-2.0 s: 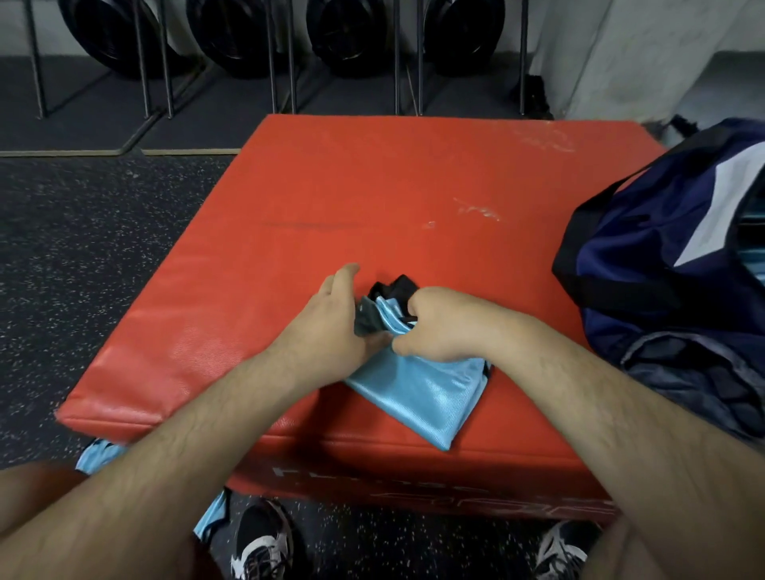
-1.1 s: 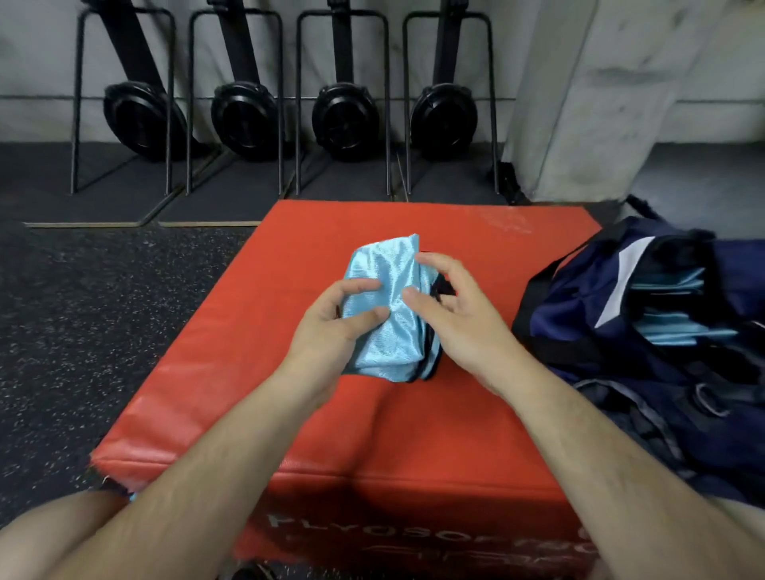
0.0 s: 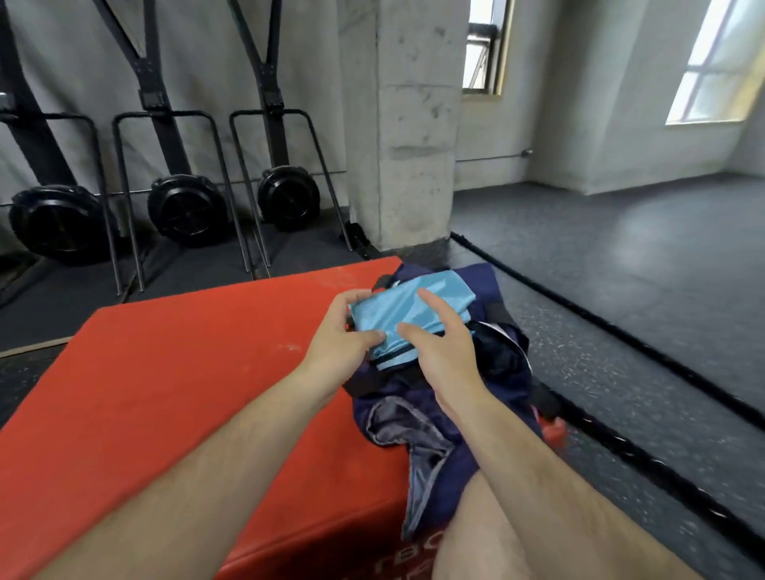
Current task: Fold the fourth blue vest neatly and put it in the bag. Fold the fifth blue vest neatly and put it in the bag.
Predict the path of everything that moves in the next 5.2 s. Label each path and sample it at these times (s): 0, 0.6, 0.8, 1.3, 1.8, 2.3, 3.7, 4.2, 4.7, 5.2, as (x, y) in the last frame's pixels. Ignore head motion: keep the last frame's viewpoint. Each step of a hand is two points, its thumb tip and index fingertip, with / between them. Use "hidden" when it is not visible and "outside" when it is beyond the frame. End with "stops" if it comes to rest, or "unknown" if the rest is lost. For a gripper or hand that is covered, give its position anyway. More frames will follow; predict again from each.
folded light blue vest: (410, 311) (428, 319) (423, 310) (409, 342) (426, 338) (449, 335) stops
left hand: (382, 336)/(377, 298) (379, 331)/(390, 305) (375, 326)/(387, 296) (381, 340)/(397, 304) (382, 341)/(392, 307) (369, 332)/(370, 338) outside outside outside outside
right hand: (400, 324)/(415, 289) (413, 322)/(430, 298) (414, 319)/(431, 294) (415, 332)/(426, 323) (395, 351)/(418, 327) (378, 322)/(386, 319) outside outside outside outside

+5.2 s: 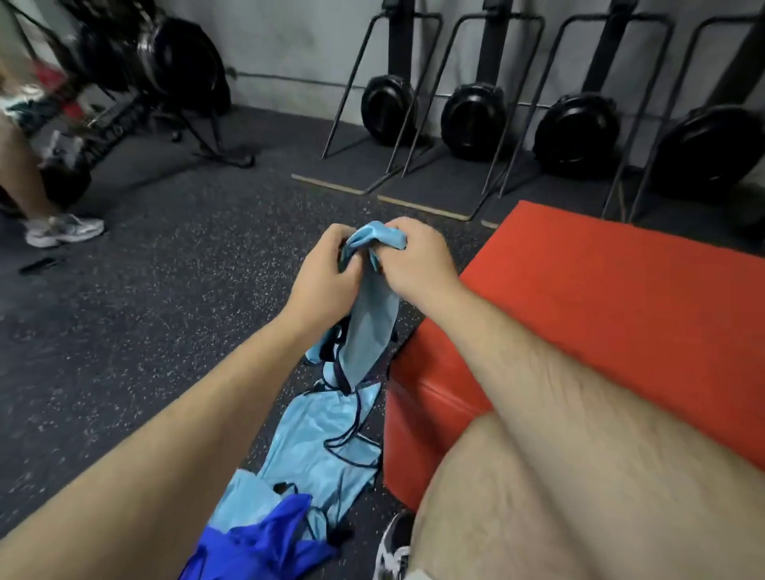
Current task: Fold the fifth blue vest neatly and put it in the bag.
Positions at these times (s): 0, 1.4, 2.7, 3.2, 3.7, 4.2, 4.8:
light blue vest with black trim: (365, 305) (713, 423) outside outside outside outside outside
left hand: (359, 250)/(364, 248) (712, 374)/(691, 363) (755, 344)/(755, 332) (741, 340)/(729, 333) outside/(720, 336) outside/(749, 347) outside
right hand: (376, 244)/(371, 244) outside/(740, 351) outside outside outside outside outside

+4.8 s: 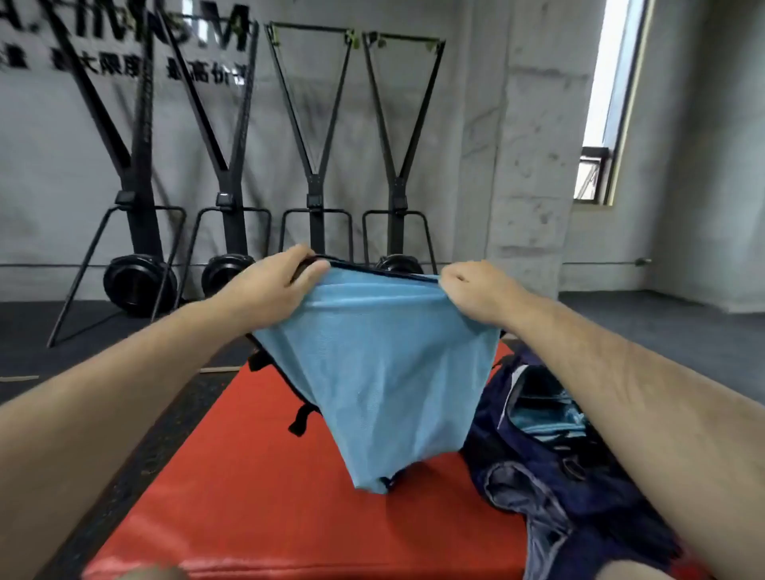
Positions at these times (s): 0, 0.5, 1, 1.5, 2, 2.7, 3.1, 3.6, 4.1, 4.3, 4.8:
light blue vest with black trim: (382, 365) (355, 369) (378, 375) (348, 367) (348, 386) (336, 301) (326, 412) (317, 401) (317, 419) (319, 424) (315, 436)
left hand: (329, 269)/(314, 272) (250, 245)/(268, 249) (268, 274)/(261, 273) (282, 319)/(259, 287) (261, 284)/(232, 313) (256, 287)/(261, 276) (266, 475)/(272, 464) (250, 451)/(261, 440) (229, 500)/(247, 485) (221, 510)/(238, 499) (221, 523)/(230, 516)
right hand: (442, 281)/(450, 299) (469, 251)/(442, 259) (455, 280)/(455, 286) (425, 330)/(436, 299) (424, 313)/(442, 317) (419, 289)/(407, 280) (400, 466)/(387, 450) (377, 441)/(366, 422) (392, 472)/(385, 465) (399, 475)/(400, 477) (405, 491)/(403, 487)

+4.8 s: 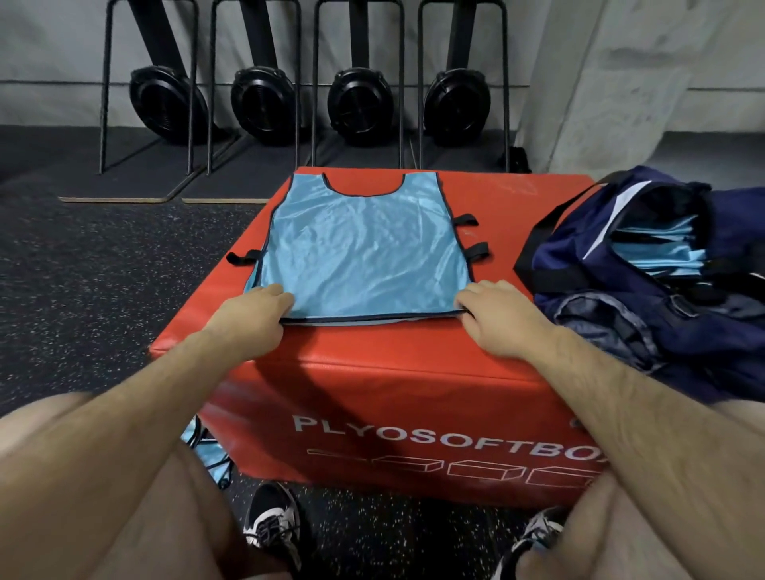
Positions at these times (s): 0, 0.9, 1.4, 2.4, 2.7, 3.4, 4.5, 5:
light blue vest with black trim: (362, 251) (365, 263) (364, 274) (372, 292) (372, 292) (371, 280) (364, 273) (364, 273)
left hand: (269, 322)/(277, 317) (449, 284)/(447, 274) (465, 268)/(452, 264) (362, 245)/(352, 230) (280, 236)/(282, 229) (257, 226)/(268, 210) (309, 236)/(304, 228) (312, 263)/(301, 247)
right hand: (461, 313)/(458, 309) (501, 273)/(490, 252) (506, 266)/(505, 269) (405, 249)/(409, 225) (307, 242)/(301, 220) (278, 246)/(289, 224) (435, 232)/(458, 218) (425, 264)/(439, 248)

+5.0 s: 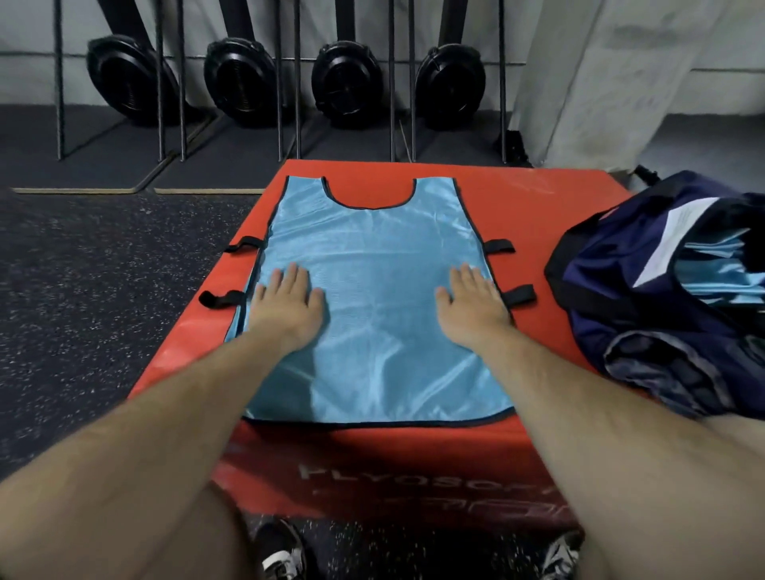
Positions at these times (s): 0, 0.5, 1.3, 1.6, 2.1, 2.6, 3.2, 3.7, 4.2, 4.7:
light blue vest with black trim: (377, 299) (377, 299) (371, 302) (370, 300) (379, 290) (386, 291) (393, 322) (385, 295) (383, 308) (374, 255)
left hand: (313, 288)/(299, 266) (311, 354)/(300, 322) (332, 394)/(331, 391) (309, 416)/(316, 400) (245, 366)/(244, 363) (207, 324)/(205, 345) (259, 240)/(244, 258) (288, 196)/(279, 213) (314, 221)/(312, 211) (277, 155)/(277, 161)
right hand: (445, 288)/(459, 266) (406, 355)/(415, 320) (435, 412)/(443, 399) (497, 396)/(479, 374) (535, 362)/(531, 361) (585, 321)/(584, 341) (553, 247)/(560, 261) (489, 203)/(487, 214) (450, 227)/(449, 206) (470, 172)/(476, 171)

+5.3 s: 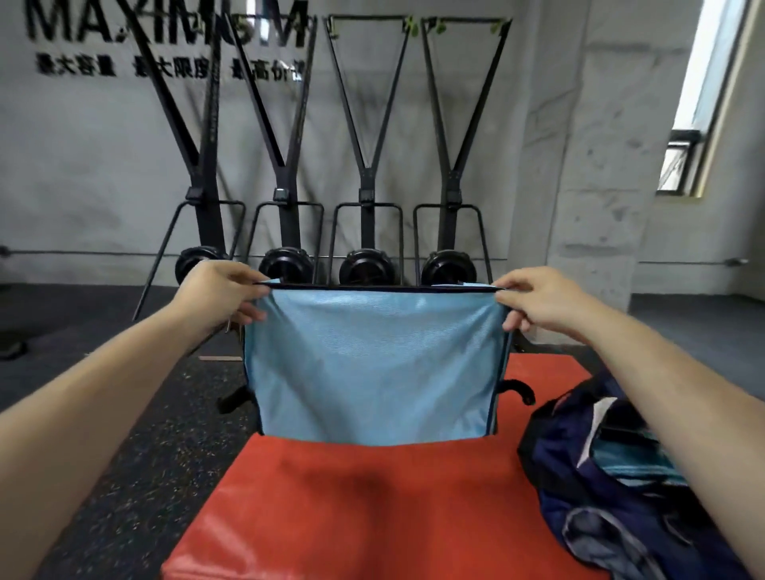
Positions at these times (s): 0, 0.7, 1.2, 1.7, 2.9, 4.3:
light blue vest with black trim: (375, 361) (382, 371) (388, 462) (389, 467) (392, 483) (391, 482)
left hand: (267, 291)/(268, 286) (293, 355)/(297, 345) (299, 532)/(309, 517) (316, 534)/(317, 522) (321, 441)/(327, 437) (298, 435)/(285, 442)
right hand: (500, 296)/(490, 295) (496, 364)/(485, 356) (491, 529)/(480, 509) (471, 532)/(473, 513) (291, 503)/(298, 481) (269, 523)/(281, 498)

